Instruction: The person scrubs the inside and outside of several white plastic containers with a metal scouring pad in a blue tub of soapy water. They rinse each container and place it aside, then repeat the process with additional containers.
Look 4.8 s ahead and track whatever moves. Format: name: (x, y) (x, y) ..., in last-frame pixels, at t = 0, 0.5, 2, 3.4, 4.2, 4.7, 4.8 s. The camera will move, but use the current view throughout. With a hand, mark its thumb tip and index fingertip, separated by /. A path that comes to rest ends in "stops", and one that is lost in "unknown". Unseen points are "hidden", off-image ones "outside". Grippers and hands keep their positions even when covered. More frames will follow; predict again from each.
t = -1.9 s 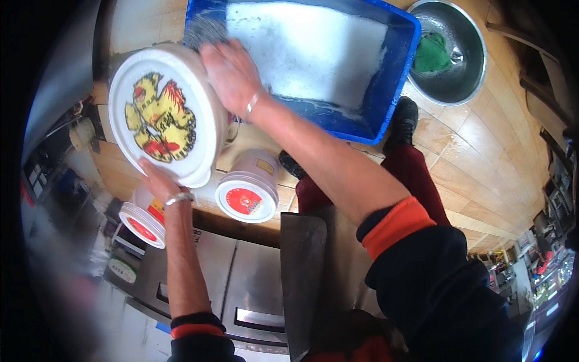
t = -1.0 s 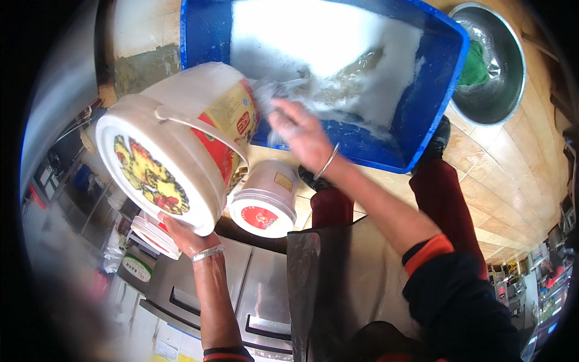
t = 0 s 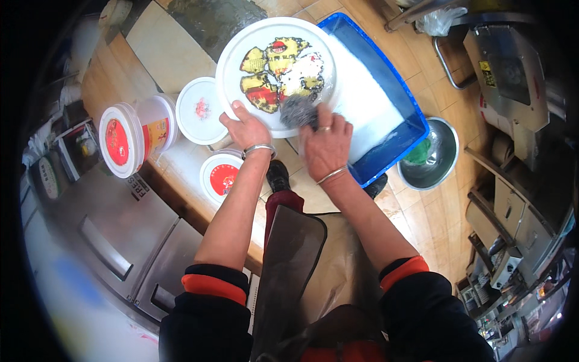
white lidded bucket with yellow label: (279, 76) (285, 73) (191, 120) (184, 124) stops
metal scouring pad: (299, 111) (236, 75) (241, 93) (386, 170) (387, 143) (372, 82) (356, 65)
blue plastic tub: (362, 104) (362, 104) (362, 104) (339, 101) (326, 76) (300, 42) (285, 32)
left hand: (233, 101)/(228, 107) (240, 101)/(236, 103) (167, 150)/(169, 146) (277, 217)/(275, 211) (259, 313)/(260, 315) (275, 304)/(276, 304) (284, 307)/(284, 306)
right hand: (305, 129)/(308, 125) (254, 91)/(254, 86) (223, 116)/(241, 99) (386, 158)/(390, 158) (384, 130)/(387, 131) (363, 72)/(367, 72) (346, 56)/(351, 56)

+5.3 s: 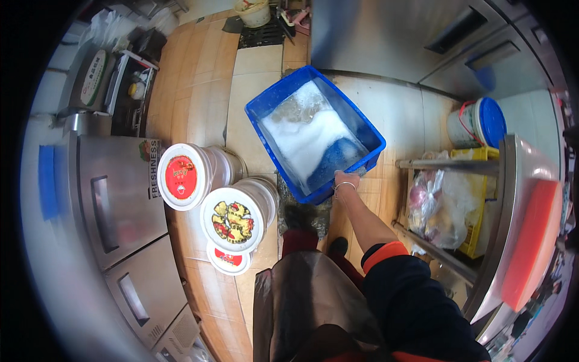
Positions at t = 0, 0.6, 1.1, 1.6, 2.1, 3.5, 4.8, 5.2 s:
metal scouring pad: hidden hidden hidden hidden hidden (265, 32) (282, 32) (222, 26)
blue plastic tub: (314, 134) (275, 94) (259, 62) (252, 40) (246, 31) (206, 26) (218, 15) (225, 18)
left hand: (245, 349)/(244, 347) (248, 203)/(246, 196) (232, 189)/(232, 188) (233, 83)/(229, 94) (208, 73)/(207, 68) (175, 18)/(180, 18) (245, 20)/(237, 14) (220, 29)/(224, 32)
right hand: (338, 174)/(342, 176) (291, 136)/(294, 140) (278, 92)/(282, 98) (266, 61)/(273, 67) (276, 42)/(286, 49) (254, 34)/(257, 37) (270, 34)/(273, 36) (218, 25)/(220, 28)

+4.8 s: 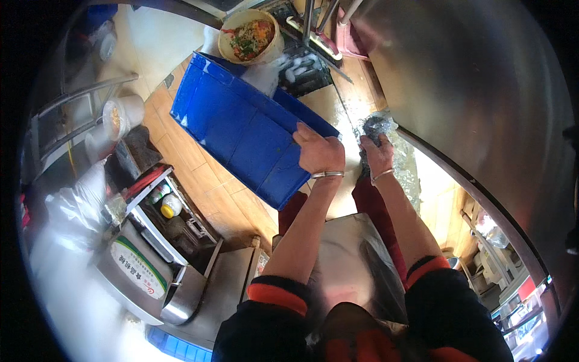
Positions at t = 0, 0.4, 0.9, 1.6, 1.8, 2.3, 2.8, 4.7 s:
metal scouring pad: (375, 129) (289, 163) (215, 248) (192, 260) (186, 263) (172, 270) (69, 243) (39, 135)
blue plastic tub: (249, 131) (268, 130) (264, 134) (236, 142) (207, 152) (105, 127) (116, 66) hidden
left hand: (320, 138)/(294, 125) (291, 172)/(293, 165) (220, 254)/(219, 253) (275, 309)/(279, 310) (263, 299)/(266, 299) (176, 277)/(176, 273) (70, 246)/(71, 242) (38, 140)/(36, 138)
right hand: (361, 137)/(363, 136) (291, 179)/(289, 170) (327, 145)/(342, 151) (271, 146)/(299, 150) (211, 152)/(242, 143) (80, 134)/(108, 118) (94, 56)/(112, 40) (106, 35)/(113, 33)

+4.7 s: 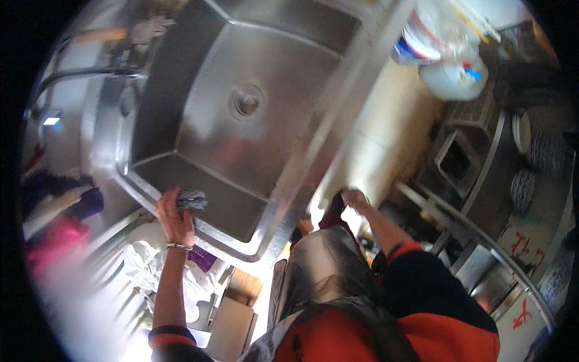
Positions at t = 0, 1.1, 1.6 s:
metal scouring pad: (191, 200) (157, 181) (131, 141)
left hand: (187, 209)/(177, 189) (204, 244)/(161, 257) (402, 309)/(398, 308)
right hand: (343, 197)/(344, 196) (166, 174)/(162, 160) (135, 129)/(120, 129)

